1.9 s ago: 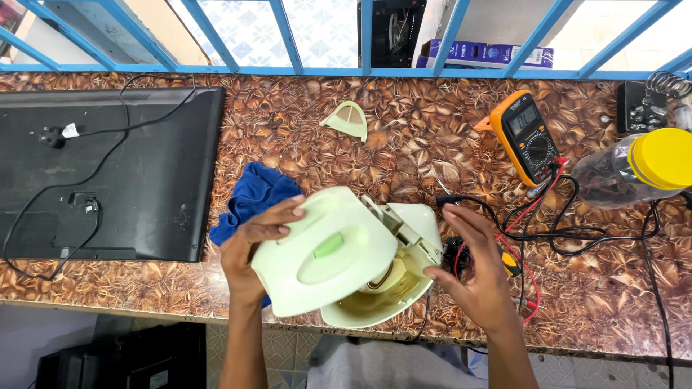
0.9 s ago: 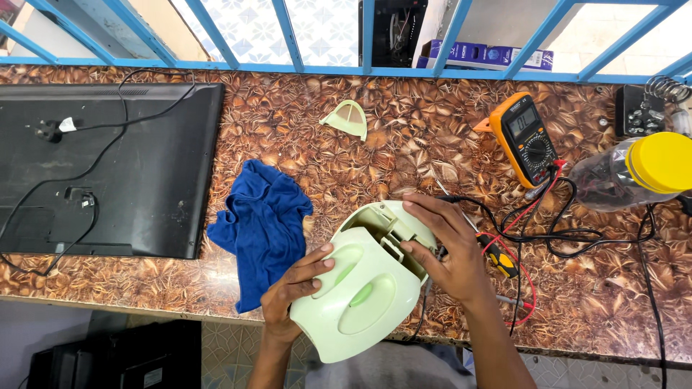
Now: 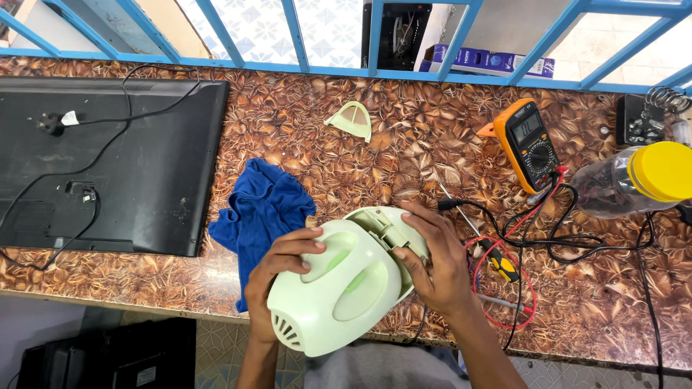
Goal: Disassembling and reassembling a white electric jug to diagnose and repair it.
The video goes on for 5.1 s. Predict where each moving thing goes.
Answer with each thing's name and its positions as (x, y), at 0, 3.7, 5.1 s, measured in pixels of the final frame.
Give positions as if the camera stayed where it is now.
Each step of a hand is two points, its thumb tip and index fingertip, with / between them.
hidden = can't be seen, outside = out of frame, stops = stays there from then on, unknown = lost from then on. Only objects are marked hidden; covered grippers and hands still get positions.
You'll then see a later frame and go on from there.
white electric jug body: (378, 259) (334, 277) (326, 281)
white jug lid with slotted grille: (335, 287) hidden (299, 282)
right hand: (399, 248)/(405, 216) (357, 267)/(367, 230) (362, 275)/(370, 236)

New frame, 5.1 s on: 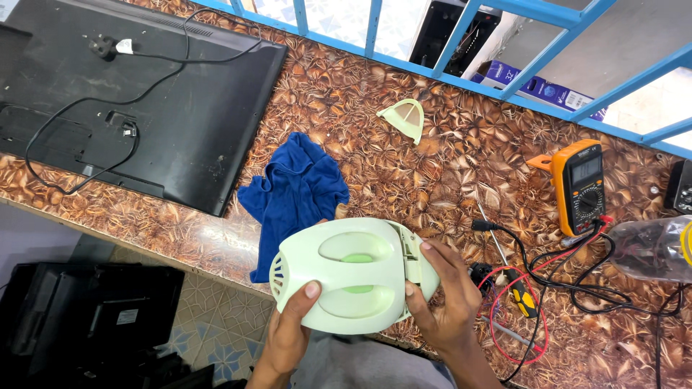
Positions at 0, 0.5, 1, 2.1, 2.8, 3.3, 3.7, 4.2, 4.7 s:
left hand: (314, 284)/(329, 253) (313, 281)/(331, 247) (309, 283)/(313, 239) (307, 288)/(318, 251) (310, 291)/(319, 254) (325, 288)/(325, 245) (340, 306)/(320, 261) (286, 305)/(267, 255) (280, 325)/(270, 274)
right hand: (412, 285)/(426, 247) (411, 287)/(422, 246) (425, 297)/(415, 246) (409, 310)/(413, 237) (420, 280)/(436, 252) (418, 277)/(440, 255) (418, 276)/(435, 256) (416, 279)/(428, 261) (410, 282)/(421, 264)

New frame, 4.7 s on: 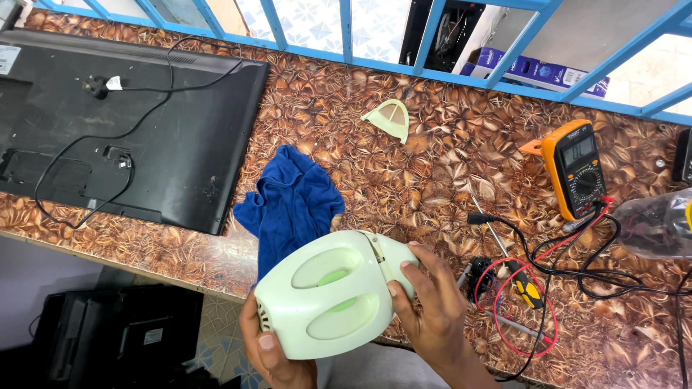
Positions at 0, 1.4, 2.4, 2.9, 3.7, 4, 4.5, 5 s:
white electric jug body: (344, 297) (347, 301) (333, 304) (336, 305) (346, 304) (362, 306) (377, 311) (376, 312)
white jug lid with slotted grille: (324, 295) (327, 305) (371, 312) (380, 246) (383, 223) (384, 223) (388, 219) (391, 225)
left hand: (266, 339)/(259, 289) (279, 337)/(276, 312) (389, 384)/(338, 290) (355, 252)/(347, 216) (362, 263)/(356, 219) (367, 262)/(352, 218) (380, 263)/(370, 228) (383, 262)/(378, 236)
right hand: (394, 284)/(404, 266) (403, 246)/(376, 241) (391, 245)/(366, 242) (379, 218)/(369, 215) (376, 193)/(367, 181) (410, 234)/(395, 226) (395, 258)/(398, 236) (399, 257)/(408, 235)

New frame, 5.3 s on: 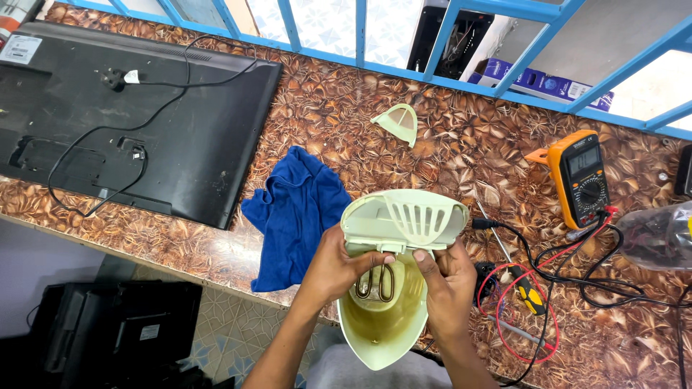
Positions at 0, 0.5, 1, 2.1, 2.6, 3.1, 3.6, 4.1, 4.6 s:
white electric jug body: (383, 303) (383, 303) (385, 303) (391, 301) (389, 285) (396, 285) (396, 287) (397, 289) (398, 292)
white jug lid with slotted grille: (404, 220) (410, 228) (409, 229) (404, 227) (369, 204) (371, 204) (378, 204) (393, 203) (395, 207)
clear-handled tester screwdriver: (581, 232) (581, 232) (581, 232) (581, 232) (581, 232) (581, 232) (587, 228) (602, 255) (485, 274)
left hand: (394, 255)/(388, 222) (396, 256)/(389, 223) (398, 256)/(391, 217) (405, 260)/(400, 210) (392, 245)/(384, 210) (396, 246)/(387, 209) (400, 247)/(390, 211) (403, 244)/(388, 200) (405, 246)/(389, 203)
right hand: (417, 252)/(427, 223) (425, 256)/(436, 231) (424, 256)/(439, 234) (430, 253)/(436, 230) (524, 270)/(525, 259) (497, 251)/(508, 243) (566, 227)/(592, 230) (630, 273)/(602, 274) (488, 289)/(480, 269)

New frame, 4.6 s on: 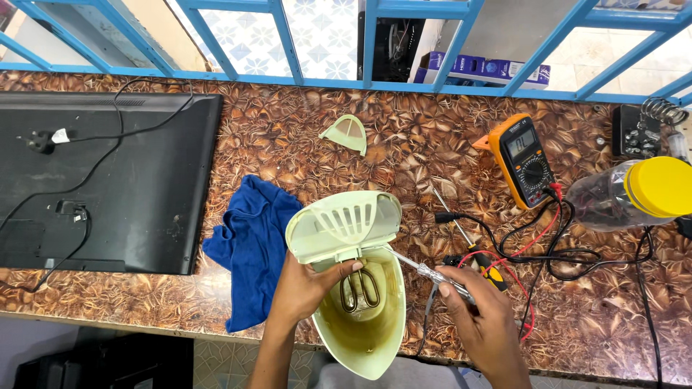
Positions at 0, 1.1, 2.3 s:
white jug lid with slotted grille: (344, 225) (346, 232) (360, 259)
clear-handled tester screwdriver: (438, 277) (414, 266) (439, 267)
left hand: (359, 262)/(338, 221) (361, 266)/(348, 235) (343, 263)/(350, 212)
right hand: (445, 290)/(437, 269) (393, 256)/(398, 254) (400, 258)/(404, 217)

